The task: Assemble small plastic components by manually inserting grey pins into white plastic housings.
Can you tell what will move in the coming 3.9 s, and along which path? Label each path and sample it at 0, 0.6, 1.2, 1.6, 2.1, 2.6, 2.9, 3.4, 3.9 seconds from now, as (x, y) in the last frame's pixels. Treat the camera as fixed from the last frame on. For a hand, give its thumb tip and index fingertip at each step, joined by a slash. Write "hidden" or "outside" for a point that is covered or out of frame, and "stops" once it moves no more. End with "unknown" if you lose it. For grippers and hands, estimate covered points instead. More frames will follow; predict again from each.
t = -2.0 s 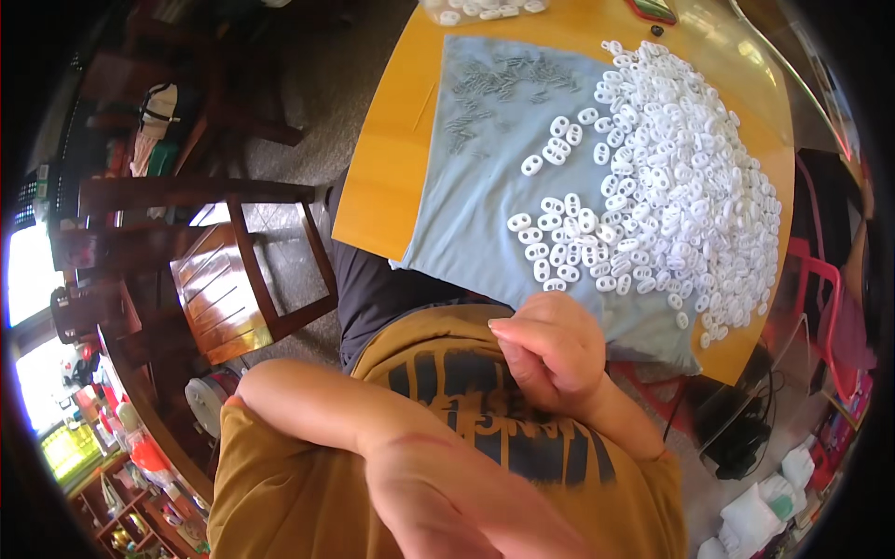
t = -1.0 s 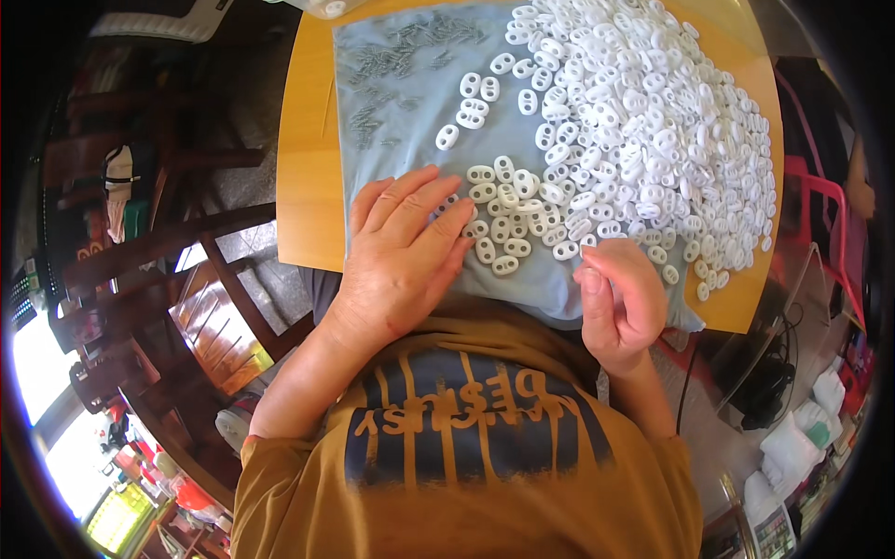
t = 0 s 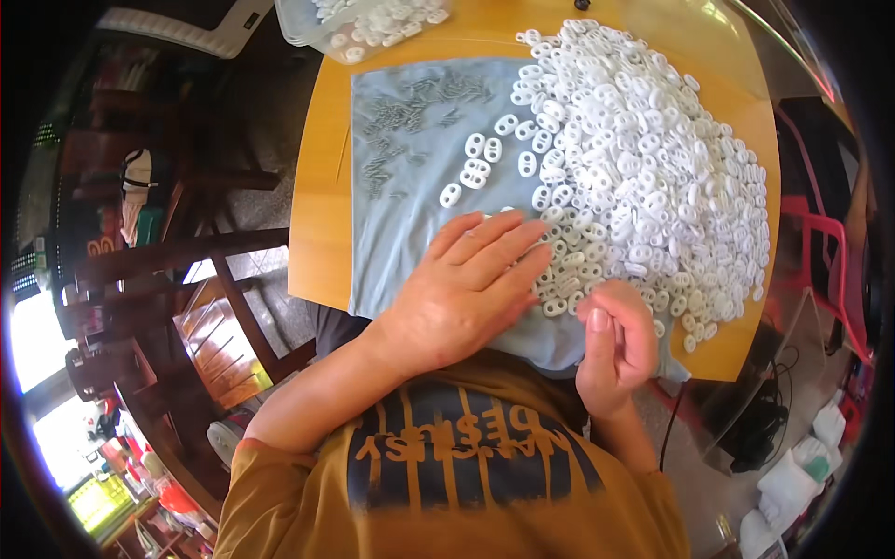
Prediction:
small white plastic insert: hidden hidden hidden hidden hidden hidden (430, 314) (410, 352) (409, 342)
left hand: (516, 299)/(544, 255) (530, 331)/(567, 292) (545, 298)/(561, 279) (589, 299)/(588, 284) (584, 304)/(580, 280) (490, 324)/(485, 307) (414, 341)/(413, 324) (408, 364)/(399, 340) (410, 363)/(403, 363)
right hand: (597, 312)/(598, 297) (634, 317)/(637, 297) (626, 322)/(634, 311) (638, 324)/(638, 304) (633, 309)/(635, 286) (536, 291)/(535, 271) (450, 332)/(441, 307) (430, 360)/(423, 319) (424, 341)/(416, 311)

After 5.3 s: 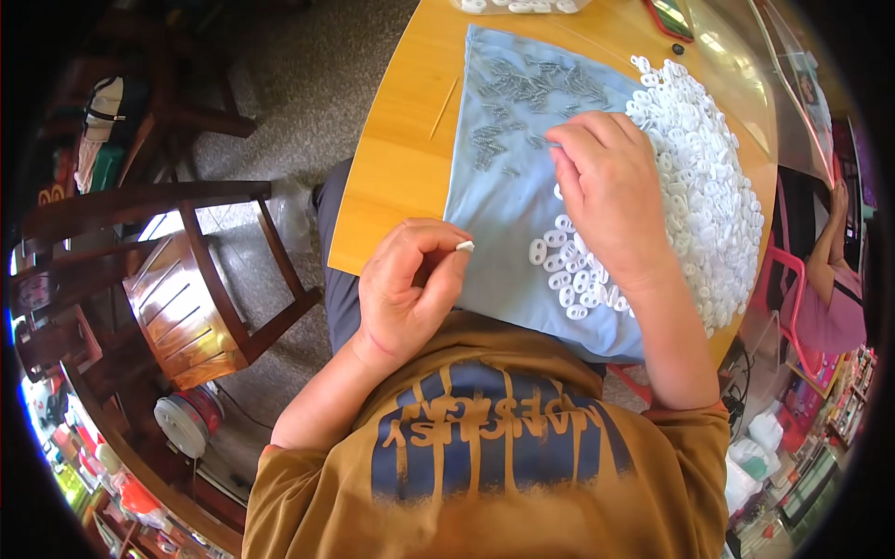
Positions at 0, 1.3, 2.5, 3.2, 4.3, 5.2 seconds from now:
small white plastic insert: (464, 247) (488, 256) (550, 295) (558, 308) (471, 286) (484, 289)
grey metal pin: hidden hidden (565, 302) hidden (486, 288) (503, 296)
white oval two-hole housing: (565, 187) (565, 187) (565, 187) (565, 187) (560, 189) (597, 231)
left hand: (456, 255)/(455, 246) (480, 268)/(479, 255) (534, 316)/(541, 279) (534, 323)/(557, 302) (466, 301)/(462, 276) (476, 307)/(475, 272)
right hand: (565, 155)/(562, 145) (572, 227)/(578, 211) (572, 310)/(585, 296) (574, 319)/(586, 309) (582, 200)/(577, 188) (595, 247)/(588, 219)

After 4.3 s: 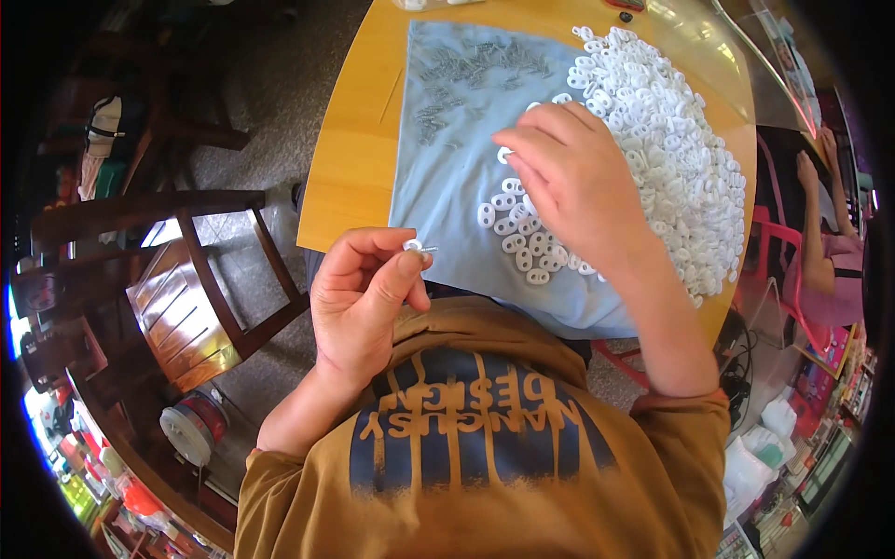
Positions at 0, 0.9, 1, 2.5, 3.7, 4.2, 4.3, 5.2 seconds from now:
small white plastic insert: (414, 247) (416, 242) (423, 243) (480, 265) (495, 269) (502, 275) (501, 275) (515, 297)
grey metal pin: (429, 249) (436, 247) (442, 248) (497, 269) hidden hidden hidden hidden
white oval two-hole housing: (505, 155) (531, 183) (531, 203) (521, 259) (516, 259) (518, 263) (517, 264) (522, 286)
left hand: (409, 261)/(405, 238) (410, 259)/(407, 226) (413, 260)/(410, 224) (474, 281)/(478, 248) (483, 297)/(489, 248) (485, 301)/(493, 230) (490, 300)/(500, 226) (497, 318)/(503, 264)
right hand: (525, 162)/(516, 150) (526, 194)/(517, 169) (533, 208)/(520, 176) (525, 273)/(511, 233) (525, 269)/(519, 236) (515, 291)/(517, 227) (512, 296)/(513, 231) (527, 308)/(509, 252)

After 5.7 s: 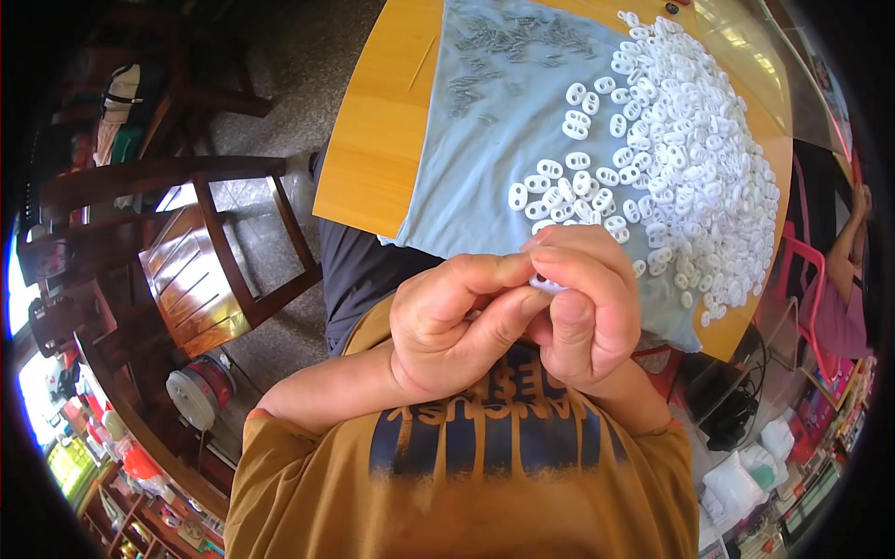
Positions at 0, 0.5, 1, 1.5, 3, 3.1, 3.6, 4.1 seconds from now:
white oval two-hole housing: (547, 284) (527, 221) hidden hidden hidden hidden hidden hidden
left hand: (527, 303)/(527, 267) (516, 224)/(523, 200) outside (547, 211)/(573, 184) (622, 289)/(646, 243) (600, 263)/(615, 230) (523, 298)/(551, 287) (515, 301)/(526, 260)
right hand: (557, 296)/(538, 252) (556, 282)/(580, 230) (644, 289)/(654, 271) (622, 307)/(633, 294) (547, 395)/(571, 269) (478, 447)/(471, 362) (583, 301)/(563, 286) (560, 290)/(542, 276)

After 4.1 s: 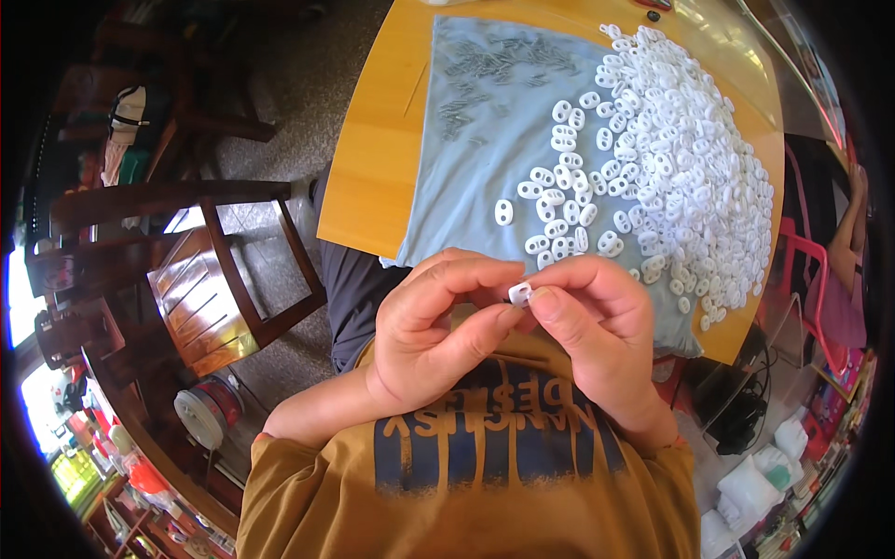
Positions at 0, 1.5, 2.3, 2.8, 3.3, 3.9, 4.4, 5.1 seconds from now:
small white plastic insert: (520, 293) (469, 243) (474, 248) (477, 251) (479, 252) stops
left hand: (506, 312)/(514, 273) (460, 249)/(461, 234) (462, 253)/(464, 238) (465, 257)/(468, 238) (467, 259)/(469, 240) (462, 259)/(469, 243) (467, 261)/(473, 243) (469, 263)/(472, 244)
right hand: (546, 299)/(529, 286) (503, 147)/(509, 145) (520, 166)/(503, 146) (495, 186)/(475, 131) (502, 201)/(484, 131) (533, 194)/(523, 130) (544, 170)/(539, 128) (536, 112)/(541, 114)

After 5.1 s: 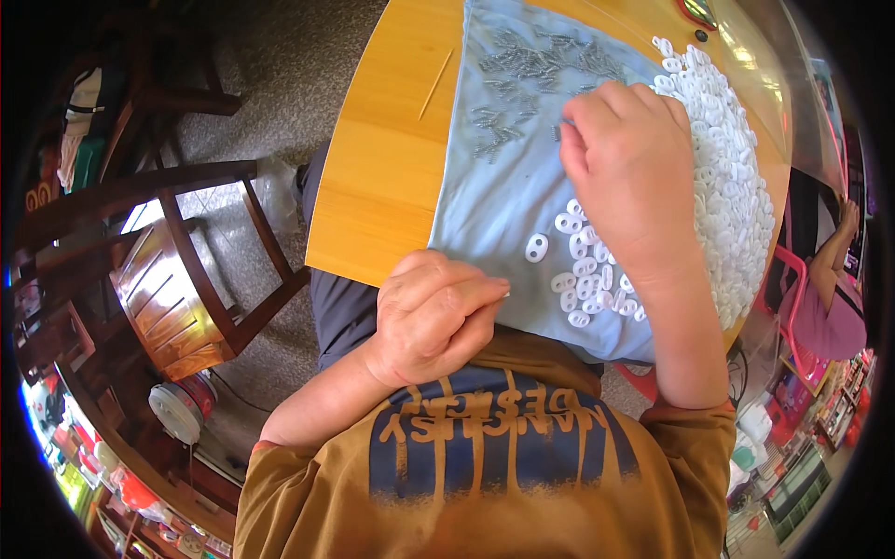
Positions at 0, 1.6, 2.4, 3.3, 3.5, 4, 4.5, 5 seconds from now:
small white plastic insert: (506, 293) (549, 320) (545, 316) (544, 318) (545, 319) (528, 316) (515, 305) (503, 294)
grey metal pin: (562, 123) (561, 329) (560, 328) hidden hidden hidden hidden (503, 292)
left hand: (487, 295)/(497, 283) (528, 330)/(544, 299) (523, 324)/(542, 302) (521, 327)/(538, 305) (523, 327)/(538, 310) (511, 323)/(524, 303) (438, 293)/(443, 277) (490, 295)/(498, 272)
right hand: (581, 130)/(588, 135) (579, 324)/(591, 321) (574, 323)/(589, 325) (571, 327)/(579, 333) (565, 329)/(573, 336) (549, 329)/(555, 329) (490, 320)/(497, 309) (642, 330)/(657, 305)

